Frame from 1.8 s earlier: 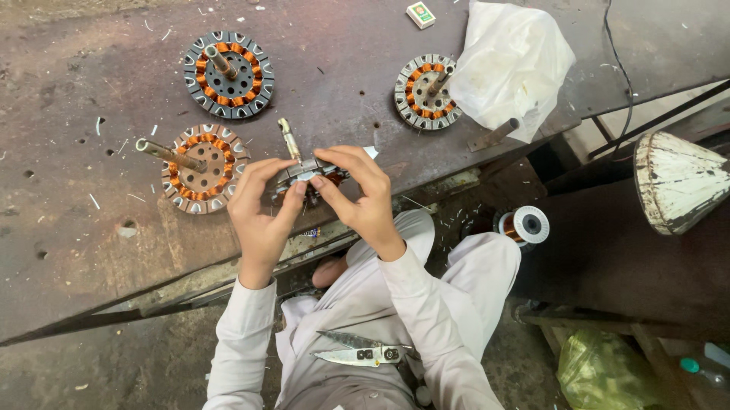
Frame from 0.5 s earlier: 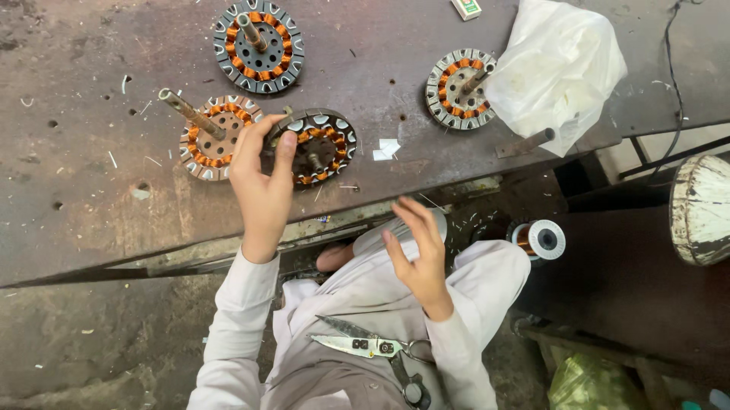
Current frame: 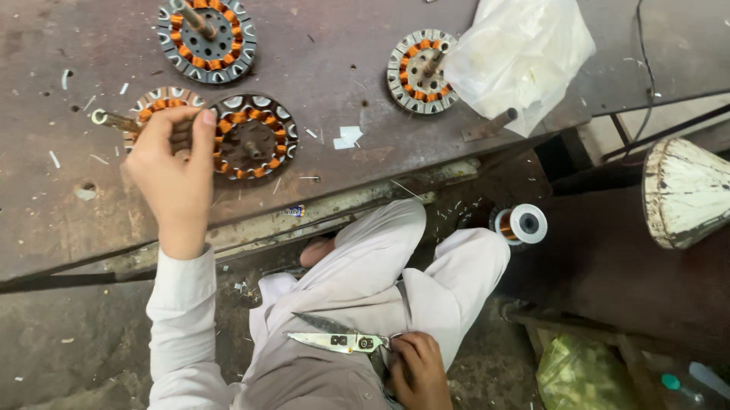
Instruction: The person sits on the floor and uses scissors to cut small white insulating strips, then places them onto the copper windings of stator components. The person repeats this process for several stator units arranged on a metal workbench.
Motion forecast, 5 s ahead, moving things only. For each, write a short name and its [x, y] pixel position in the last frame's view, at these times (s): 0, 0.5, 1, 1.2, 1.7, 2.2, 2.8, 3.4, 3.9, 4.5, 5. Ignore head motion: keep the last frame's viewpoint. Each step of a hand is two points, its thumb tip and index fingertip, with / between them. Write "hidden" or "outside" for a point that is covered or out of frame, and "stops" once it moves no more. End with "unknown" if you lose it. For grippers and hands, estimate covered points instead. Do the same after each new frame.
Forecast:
large metal scissors: [356, 343] [366, 348] [415, 224] [379, 192] [357, 217] [335, 227] [332, 230] [331, 228] [333, 236] [333, 234] [341, 226]
small white insulating strip: [351, 133] [351, 133] [349, 137] [349, 139] [346, 143] [310, 190] [319, 204] [320, 211] [323, 211] [317, 216] [330, 220]
left hand: [206, 112]/[197, 113] [238, 137]/[232, 124] [368, 140]/[370, 130] [367, 132]/[371, 120] [349, 160]/[343, 153] [320, 193]/[321, 171] [322, 206]/[321, 192] [316, 215]/[321, 202] [319, 215]/[321, 203] [320, 219]/[321, 206] [333, 223]/[333, 209]
right hand: [396, 359]/[396, 341] [402, 389]/[396, 351] [403, 239]/[418, 233] [369, 202]/[378, 211] [343, 234]/[340, 240] [322, 256]/[321, 244] [313, 262]/[325, 244] [310, 261]/[323, 244] [318, 262]/[326, 255] [324, 260]/[327, 248] [325, 259]/[336, 256]

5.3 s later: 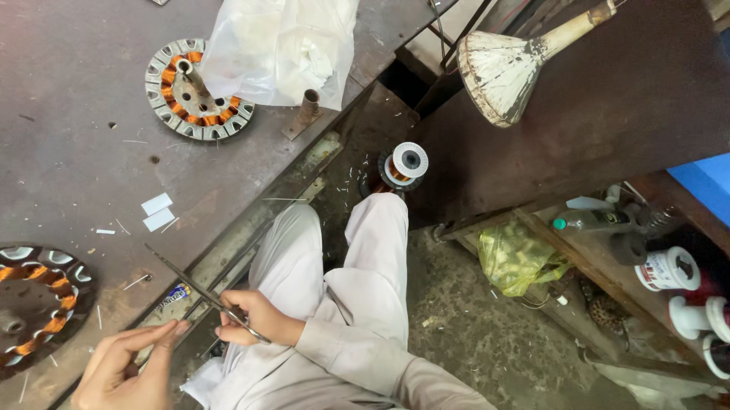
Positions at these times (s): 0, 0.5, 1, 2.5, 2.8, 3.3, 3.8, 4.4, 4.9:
large metal scissors: [211, 298] [209, 298] [205, 304] [212, 334] [217, 330] [219, 330] [206, 338] [216, 347] [220, 329]
small white insulating strip: [178, 327] [161, 316] [151, 317] [158, 303] [150, 300] [144, 316] [101, 359] [147, 324] [161, 324]
left hand: [176, 327]/[167, 328] [157, 323]/[137, 327] [148, 315]/[141, 314] [163, 313]/[136, 294] [156, 309]/[137, 295] [147, 322]/[124, 303] [95, 365]/[65, 361] [143, 327]/[122, 316] [157, 330]/[137, 322]
right hand: [217, 335]/[233, 325] [215, 337]/[229, 326] [211, 341]/[224, 330] [218, 383]/[242, 371] [210, 375]/[231, 362] [213, 376]/[233, 367] [204, 390]/[216, 375] [209, 396]/[221, 378] [222, 367]/[237, 363]

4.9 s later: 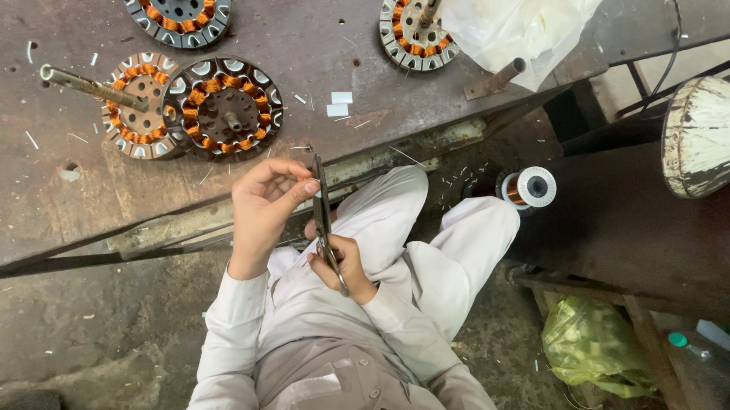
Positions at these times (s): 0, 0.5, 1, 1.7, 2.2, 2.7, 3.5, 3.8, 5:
dark stator with copper windings: [224, 108] [224, 108] [224, 108] [224, 108] [224, 108] [224, 108] [242, 105] [262, 97] [294, 96]
large metal scissors: [324, 228] [326, 225] [366, 294] [354, 307] stops
small white insulating strip: [316, 186] [315, 191] [248, 211] [299, 208] [278, 195] [267, 211] [199, 104] [236, 98] [295, 92]
left hand: [311, 188]/[304, 174] [312, 191]/[306, 177] [241, 208]/[233, 198] [289, 217]/[289, 208] [274, 206]/[271, 206] [266, 206]/[252, 207] [205, 127]/[184, 92] [227, 125]/[213, 82] [268, 116]/[271, 85]
right hand: [310, 257]/[322, 261] [305, 253]/[325, 257] [381, 324]/[400, 301] [311, 216]/[311, 201] [285, 194]/[282, 184] [268, 225]/[257, 202] [207, 109]/[203, 97] [242, 108]/[235, 90] [294, 123]/[294, 97]

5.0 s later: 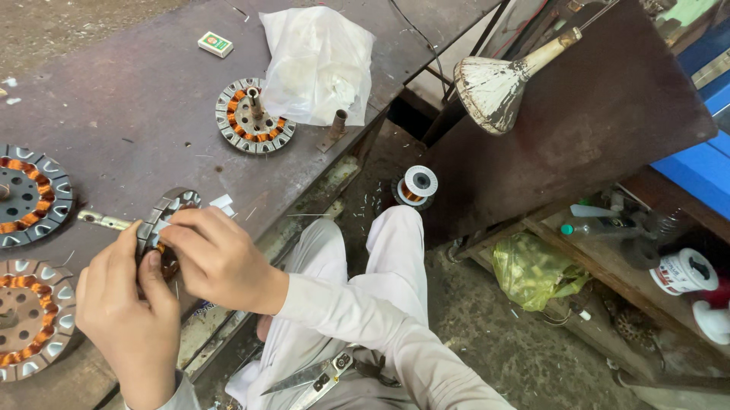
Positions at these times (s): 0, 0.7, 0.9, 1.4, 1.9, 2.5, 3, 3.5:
dark stator with copper windings: [167, 228] [156, 262] [150, 260] [146, 260] [170, 259] [176, 271] [140, 252] [64, 318]
small white insulating strip: [163, 227] [158, 246] [152, 248] [147, 252] [167, 251] [174, 258] hidden hidden
left hand: [148, 258]/[137, 232] [152, 268]/[130, 256] [144, 277]/[127, 263] [144, 277]/[127, 269] [167, 264]/[145, 256] [174, 275]/[154, 263] [133, 262]/[102, 247] [113, 268]/[82, 249]
right hand: [177, 251]/[164, 232] [169, 253]/[147, 232] [170, 251]/[151, 237] [167, 259]/[150, 239] [182, 257]/[164, 238] [192, 264]/[178, 242] [142, 235]/[135, 222] [115, 281]/[125, 216]

